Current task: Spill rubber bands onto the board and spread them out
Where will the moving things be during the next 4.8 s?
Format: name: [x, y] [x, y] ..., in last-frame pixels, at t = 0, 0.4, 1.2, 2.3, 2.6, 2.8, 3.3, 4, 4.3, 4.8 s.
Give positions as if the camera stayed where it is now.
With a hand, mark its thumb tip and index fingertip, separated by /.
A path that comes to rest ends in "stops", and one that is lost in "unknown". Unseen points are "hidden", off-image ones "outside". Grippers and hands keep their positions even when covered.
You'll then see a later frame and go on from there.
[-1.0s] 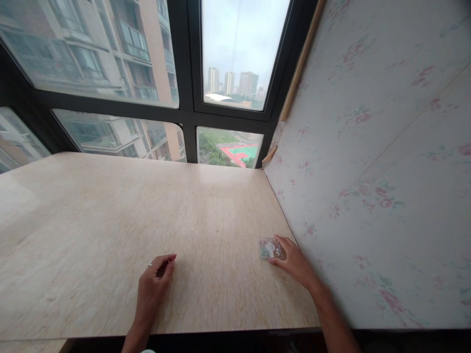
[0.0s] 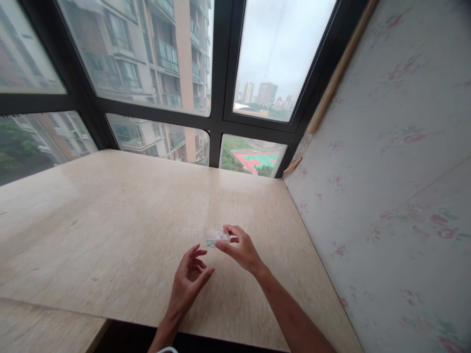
clear plastic box: [216, 239] [203, 249] [228, 218] [233, 227] [233, 227] [234, 226] [236, 227] stops
clear plastic lid: [216, 235] [203, 245] [229, 215] [234, 226] [234, 225] [235, 225] [237, 226] stops
left hand: [209, 267]/[200, 246] [206, 256]/[193, 241] [227, 219]/[227, 212] [235, 230]/[236, 220] stops
right hand: [217, 244]/[221, 228] [207, 257]/[209, 241] [230, 221]/[227, 214] [236, 233]/[234, 230] [237, 233]/[235, 230] [238, 233]/[236, 230] [240, 233]/[240, 232] [244, 236]/[241, 234] [244, 235]/[239, 233] [246, 232]/[241, 232]

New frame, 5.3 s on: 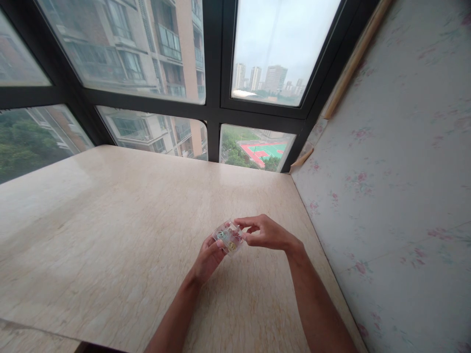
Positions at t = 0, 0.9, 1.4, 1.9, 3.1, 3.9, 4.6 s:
clear plastic box: [228, 238] [135, 232] [98, 231] [105, 225] [292, 267] [295, 268] [295, 268]
clear plastic lid: [233, 232] [238, 223] [233, 230] [234, 228] [304, 234] [303, 240] [303, 240]
left hand: [222, 240]/[230, 223] [122, 227]/[135, 225] [116, 225]/[98, 223] [111, 218]/[114, 213] [295, 283]/[286, 249] [268, 275]/[261, 242] [172, 231]/[171, 216]
right hand: [244, 237]/[230, 231] [241, 231]/[238, 214] [236, 237]/[232, 219] [237, 239]/[233, 217] [312, 231]/[297, 227] [316, 255]/[303, 239] [245, 302]/[248, 288]

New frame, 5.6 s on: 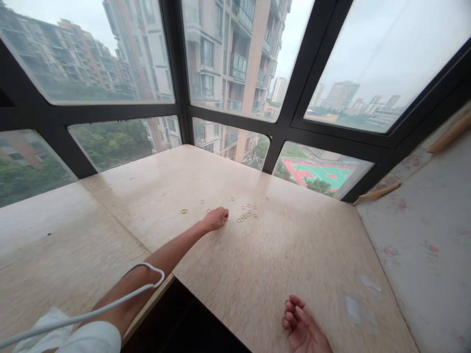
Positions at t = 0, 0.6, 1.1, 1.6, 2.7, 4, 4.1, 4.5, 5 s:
left hand: [226, 221]/[227, 221] [210, 223]/[209, 214] [204, 218]/[204, 215] [176, 220]/[176, 211] [195, 197]/[193, 196] [219, 197]/[217, 201] [221, 195]/[221, 200] [244, 223]/[243, 214] [239, 213]/[241, 213]

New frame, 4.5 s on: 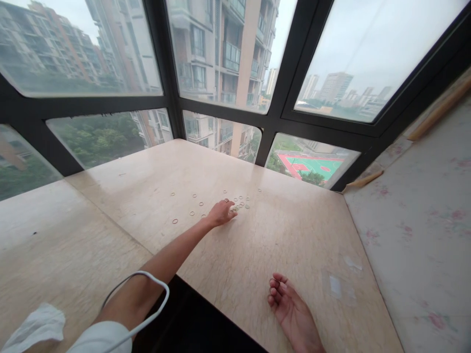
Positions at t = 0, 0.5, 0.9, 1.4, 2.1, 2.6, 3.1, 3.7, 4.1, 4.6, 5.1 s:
left hand: [236, 214]/[235, 206] [231, 206]/[233, 205] [210, 192]/[210, 190] [232, 208]/[232, 203] [226, 198]/[226, 198] [231, 197]/[231, 195] [245, 207]/[247, 210] [236, 212]/[235, 213] [237, 237]/[240, 235] [239, 212]/[239, 211] [226, 199]/[226, 200]
right hand: [282, 284]/[277, 276] [281, 285]/[276, 278] [280, 290]/[275, 282] [281, 292]/[276, 286] [278, 282]/[273, 277] stops

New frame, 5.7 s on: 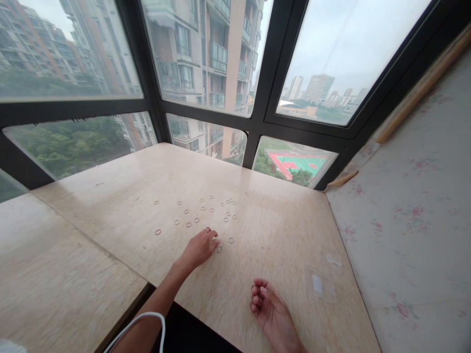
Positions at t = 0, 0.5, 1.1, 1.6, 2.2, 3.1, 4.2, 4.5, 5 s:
green rubber band: [215, 236] [215, 236] [215, 236] [215, 236] [215, 236] [215, 236] [215, 236] [213, 236] [208, 223]
left hand: [218, 240]/[218, 240] [201, 237]/[201, 237] [198, 242]/[198, 239] [193, 239]/[196, 237] [194, 240]/[195, 238] [199, 258]/[201, 254] [210, 252]/[209, 242] [212, 245]/[212, 237] [209, 239]/[210, 229]
right hand: [261, 289]/[258, 283] [261, 291]/[259, 284] [237, 224]/[234, 222] [221, 195]/[222, 194] [262, 235]/[256, 228] [318, 345]/[308, 332] stops

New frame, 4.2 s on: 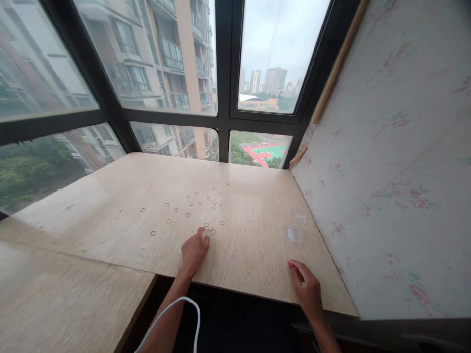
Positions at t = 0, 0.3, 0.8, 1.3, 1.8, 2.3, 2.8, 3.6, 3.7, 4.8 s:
dark green rubber band: [213, 231] [213, 231] [213, 231] hidden hidden hidden hidden [210, 232] [212, 233] [231, 227]
green rubber band: [206, 225] [205, 224] [198, 215] stops
left hand: [205, 236]/[202, 230] [206, 230]/[204, 225] [202, 225]/[201, 219] [206, 233]/[206, 226] [211, 235]/[210, 229] [213, 234]/[209, 227] [214, 234]/[214, 233] [214, 233]/[208, 228] [216, 234]/[211, 231] [232, 225]/[229, 232]

